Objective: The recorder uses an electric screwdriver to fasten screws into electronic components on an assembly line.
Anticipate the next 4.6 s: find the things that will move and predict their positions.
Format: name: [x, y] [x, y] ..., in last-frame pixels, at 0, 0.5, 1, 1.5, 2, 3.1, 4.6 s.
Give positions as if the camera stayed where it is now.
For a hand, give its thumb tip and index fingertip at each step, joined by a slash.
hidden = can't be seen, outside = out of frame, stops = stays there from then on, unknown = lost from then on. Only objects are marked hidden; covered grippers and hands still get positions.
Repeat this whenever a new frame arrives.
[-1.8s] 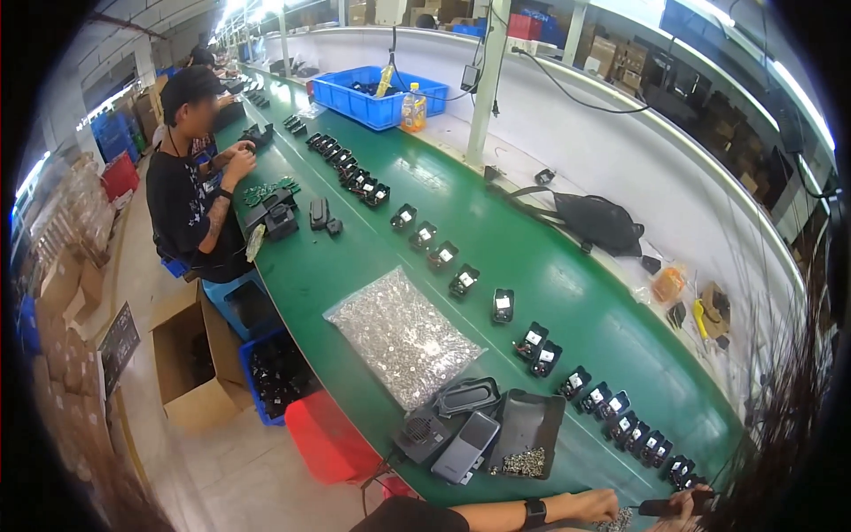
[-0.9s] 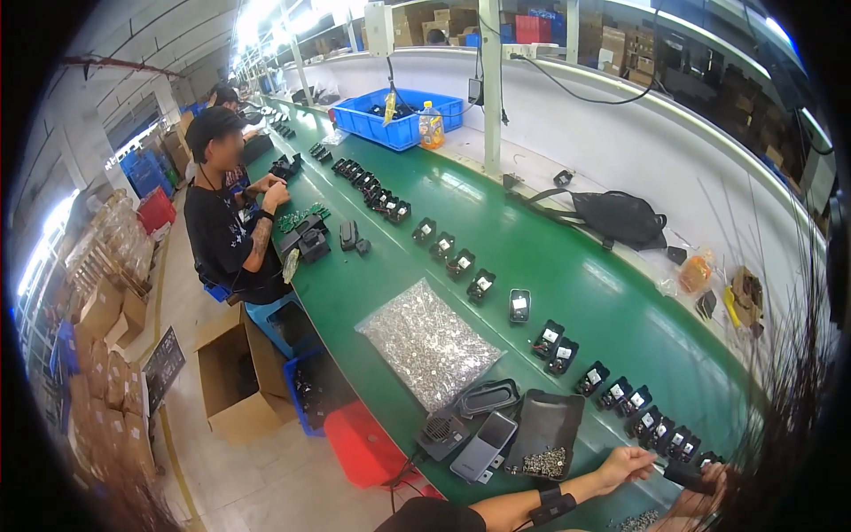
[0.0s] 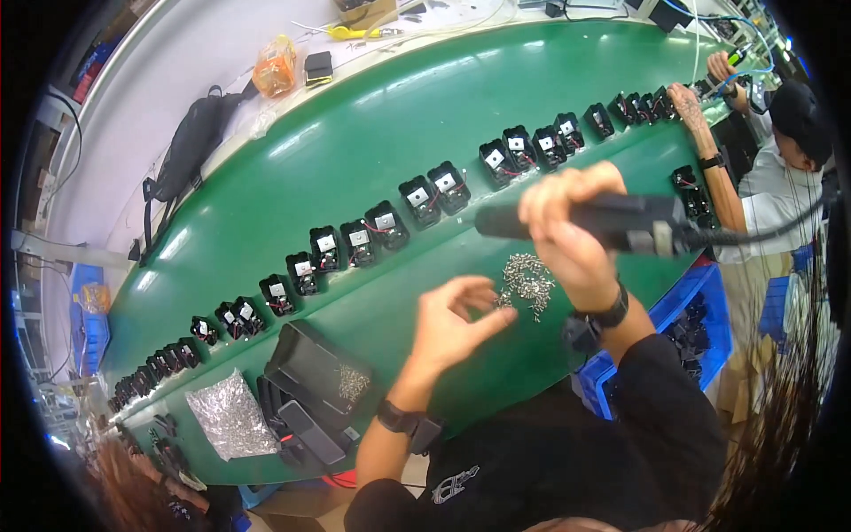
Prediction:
black electric screwdriver: [592, 222] [479, 154] [470, 154] [454, 174] [613, 228] [637, 276] [494, 139]
left hand: [495, 303]/[483, 280] [429, 226]/[407, 175] [431, 220]/[412, 180] [428, 217]/[412, 184] [454, 267]/[443, 236] [470, 287]/[479, 285] [452, 208]/[433, 168]
right hand: [553, 227]/[581, 184] [444, 161]/[452, 130] [422, 171]/[423, 143] [409, 196]/[415, 183] [560, 252]/[577, 213] [632, 315]/[654, 267] [453, 166]/[462, 143]

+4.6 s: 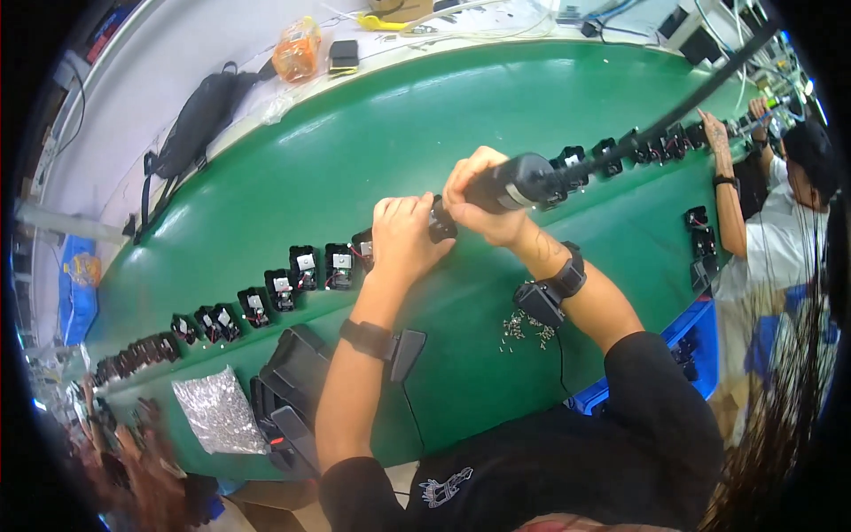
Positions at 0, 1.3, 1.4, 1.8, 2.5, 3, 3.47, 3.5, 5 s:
black electric screwdriver: [499, 188] [638, 299] [647, 302] [674, 384] [670, 345] [587, 188] [565, 177] [565, 177] [634, 198]
small silver screw: hidden hidden hidden [521, 328] [517, 300] hidden hidden hidden hidden
left hand: [445, 241]/[430, 197] [501, 339]/[498, 337] [505, 337]/[503, 332] [513, 330]/[514, 324] [492, 293]/[500, 295] [485, 226]/[472, 172] [478, 229]/[471, 175] [478, 229]/[471, 175] [513, 288]/[514, 265]
right hand: [450, 212]/[462, 189] [599, 307]/[614, 289] [607, 307]/[622, 291] [652, 402]/[670, 372] [677, 366]/[692, 326] [539, 190]/[553, 161] [525, 183]/[541, 152] [524, 182]/[540, 151] [606, 202]/[610, 187]

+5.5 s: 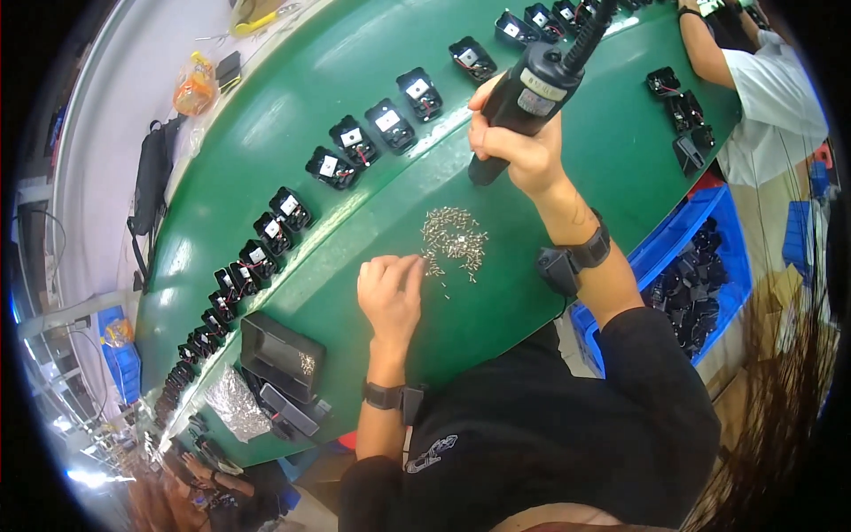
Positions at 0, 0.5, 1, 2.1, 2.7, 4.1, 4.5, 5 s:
black electric screwdriver: [524, 106] [579, 212] [513, 217] [369, 93] [374, 113] [544, 128] [504, 115] [517, 96]
small silver screw: hidden [403, 251] [383, 245] hidden hidden hidden hidden hidden
left hand: [419, 263]/[413, 258] [388, 255]/[390, 247] [353, 238]/[377, 240] [378, 161]/[350, 125] [379, 162]/[352, 127] [460, 242]/[446, 227] [464, 238]/[457, 228] [446, 229]/[436, 231]
right hand: [479, 131]/[473, 101] [541, 250]/[540, 173] [518, 263]/[522, 171] [336, 128]/[327, 102] [334, 142]/[334, 123] [509, 161]/[520, 144] [493, 163]/[492, 145] [498, 142]/[496, 112]

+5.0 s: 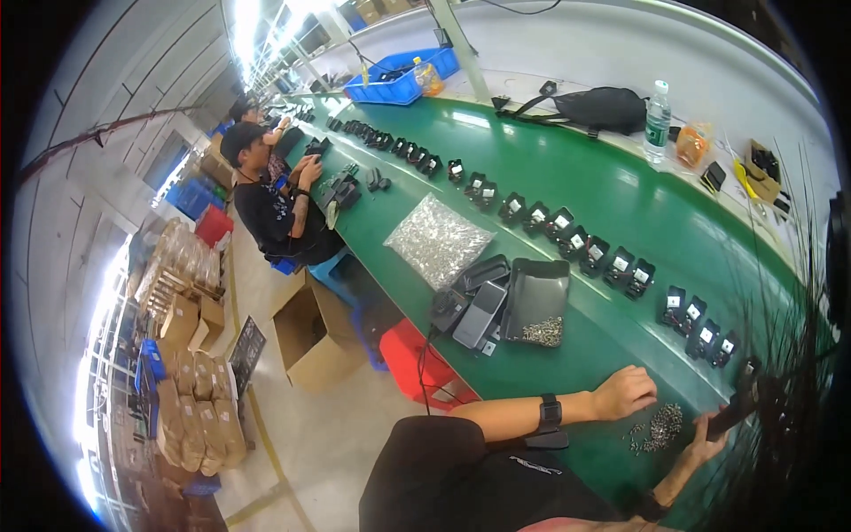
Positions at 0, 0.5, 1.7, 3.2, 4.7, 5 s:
black electric screwdriver: [734, 410] [715, 382] [684, 472] [700, 424] [686, 456] [677, 434]
left hand: [650, 403]/[648, 397] [649, 413]/[656, 409] [654, 417]/[660, 412] [665, 393]/[652, 400] [665, 388]/[657, 394] [665, 373]/[676, 382]
right hand: [703, 412]/[721, 401] [689, 416]/[706, 410] [675, 444]/[686, 447] [662, 440]/[677, 442] [681, 405]/[693, 403] [660, 389]/[672, 385]

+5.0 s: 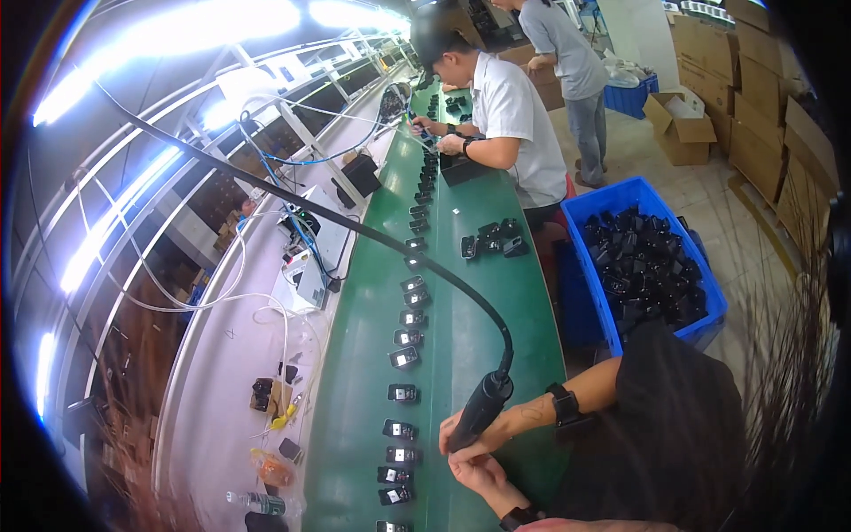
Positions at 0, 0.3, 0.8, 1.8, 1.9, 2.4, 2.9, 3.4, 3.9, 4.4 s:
black electric screwdriver: [479, 411] [484, 403] [485, 412] [479, 407] [477, 404] [446, 378] [448, 377] [454, 372] [445, 369] [445, 358]
left hand: [448, 454]/[450, 437] [443, 459]/[447, 437] [446, 459]/[448, 435] [440, 459]/[449, 435] [441, 459]/[448, 434] [459, 444]/[467, 433] [452, 452]/[475, 440] [462, 444]/[472, 440] [459, 442]/[475, 442] [462, 429]/[476, 428]
right hand: [457, 456]/[449, 447] [456, 457]/[448, 452] [458, 468]/[460, 465] [461, 461]/[458, 456] [460, 460]/[457, 455] [458, 445]/[457, 437] [459, 442]/[456, 431] [462, 437]/[454, 426] [457, 436]/[452, 425] [458, 431]/[464, 421]

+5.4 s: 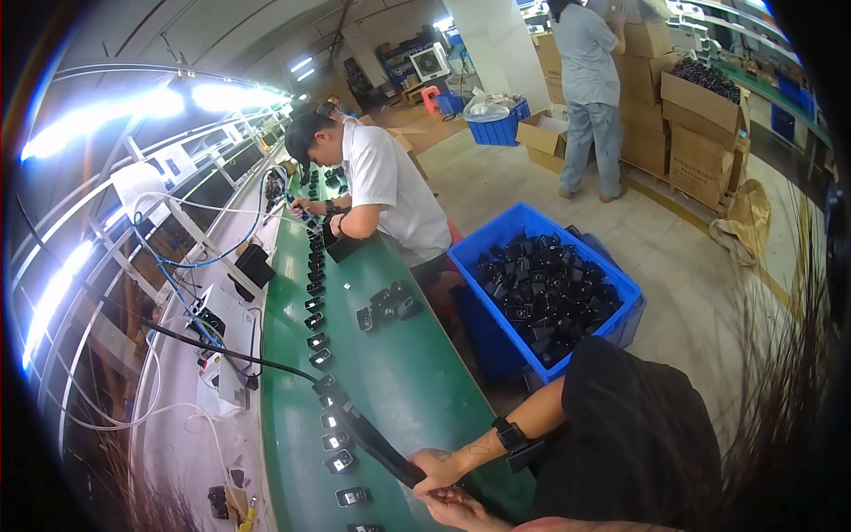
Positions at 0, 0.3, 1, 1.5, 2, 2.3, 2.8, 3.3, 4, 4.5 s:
black electric screwdriver: [374, 439] [383, 443] [408, 428] [462, 443] [459, 483] [436, 458] [358, 467] [353, 475] [372, 453] outside
left hand: [438, 492]/[433, 487] [440, 488]/[432, 484] [428, 494]/[439, 487] [428, 497]/[432, 490] [424, 511]/[424, 496] [413, 516]/[413, 499] [421, 500]/[428, 490] [429, 487]/[439, 482] [457, 462]/[454, 461] [439, 477]/[433, 473]
right hand: [416, 492]/[417, 482] [418, 493]/[421, 482] [427, 489]/[421, 478] [441, 499]/[426, 486] [433, 521]/[411, 514] [431, 517]/[417, 512] [410, 501]/[409, 492] [410, 491]/[392, 480] [412, 479]/[398, 469] [421, 527]/[405, 519]

